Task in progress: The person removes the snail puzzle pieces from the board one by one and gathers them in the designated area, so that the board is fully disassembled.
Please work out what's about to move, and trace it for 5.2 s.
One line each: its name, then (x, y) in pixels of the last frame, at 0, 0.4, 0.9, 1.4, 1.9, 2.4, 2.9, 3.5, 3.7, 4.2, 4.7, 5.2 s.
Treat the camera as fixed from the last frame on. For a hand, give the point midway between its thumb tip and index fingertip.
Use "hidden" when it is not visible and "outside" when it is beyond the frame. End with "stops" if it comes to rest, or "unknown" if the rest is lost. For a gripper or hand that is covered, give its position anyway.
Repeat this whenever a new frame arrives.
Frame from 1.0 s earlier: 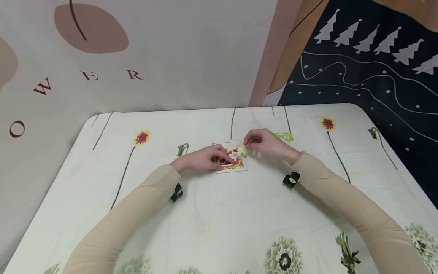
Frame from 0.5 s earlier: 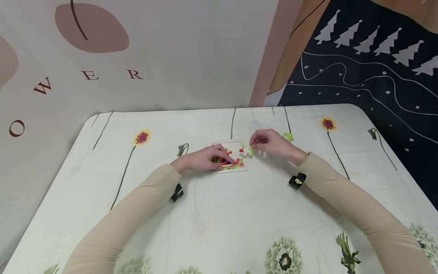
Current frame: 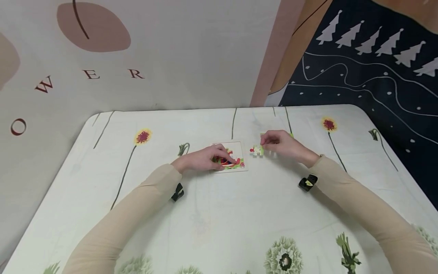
white and green puzzle piece with red tab: (257, 151) (264, 151) (271, 148) (280, 147) (287, 146) stops
right hand: (257, 145) (263, 145) (271, 143) (279, 142) (286, 141) (290, 141) (290, 141) (289, 141) (289, 140) (279, 140) (263, 141) (249, 145)

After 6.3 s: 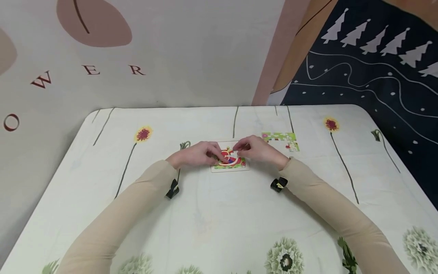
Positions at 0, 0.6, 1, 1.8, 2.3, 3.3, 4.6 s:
red and yellow snail shell puzzle piece: (229, 155) (230, 154) (229, 153) (234, 151) (245, 149) (269, 144) (282, 147)
right hand: (230, 151) (229, 152) (227, 150) (232, 146) (242, 144) (266, 138) (280, 141)

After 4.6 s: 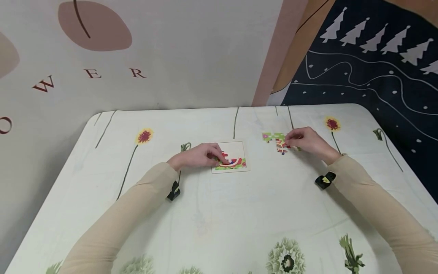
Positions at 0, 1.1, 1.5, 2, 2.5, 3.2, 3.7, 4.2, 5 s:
right hand: (280, 141) (280, 141) (275, 138) (257, 142) (240, 146) (223, 152) (217, 154) (217, 154) (218, 151)

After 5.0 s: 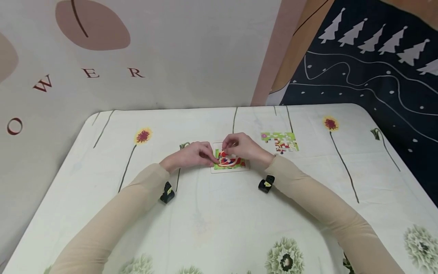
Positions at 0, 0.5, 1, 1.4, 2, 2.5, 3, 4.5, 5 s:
green-edged puzzle piece with red patch: (221, 154) (225, 153) (237, 150) (247, 148) (257, 147) (263, 147) (268, 147) stops
right hand: (217, 150) (222, 149) (234, 145) (243, 144) (253, 142) (258, 141) (264, 142) stops

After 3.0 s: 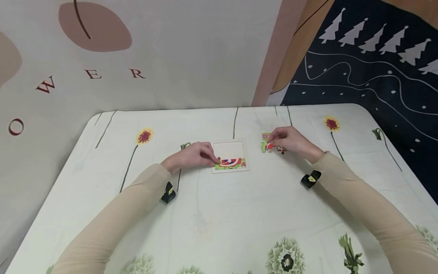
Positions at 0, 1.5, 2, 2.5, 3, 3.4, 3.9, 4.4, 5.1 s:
right hand: (264, 142) (266, 142) (265, 142) (253, 148) (244, 151) (239, 155) stops

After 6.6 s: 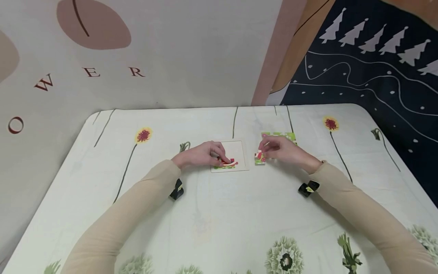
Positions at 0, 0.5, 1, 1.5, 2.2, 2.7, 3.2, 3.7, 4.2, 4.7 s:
green and red corner puzzle piece: (260, 158) (271, 155) (282, 154) (291, 153) (298, 155) stops
right hand: (256, 152) (267, 149) (278, 148) (285, 147) (293, 149) (293, 151) (293, 152) (292, 152) (282, 148) (256, 148)

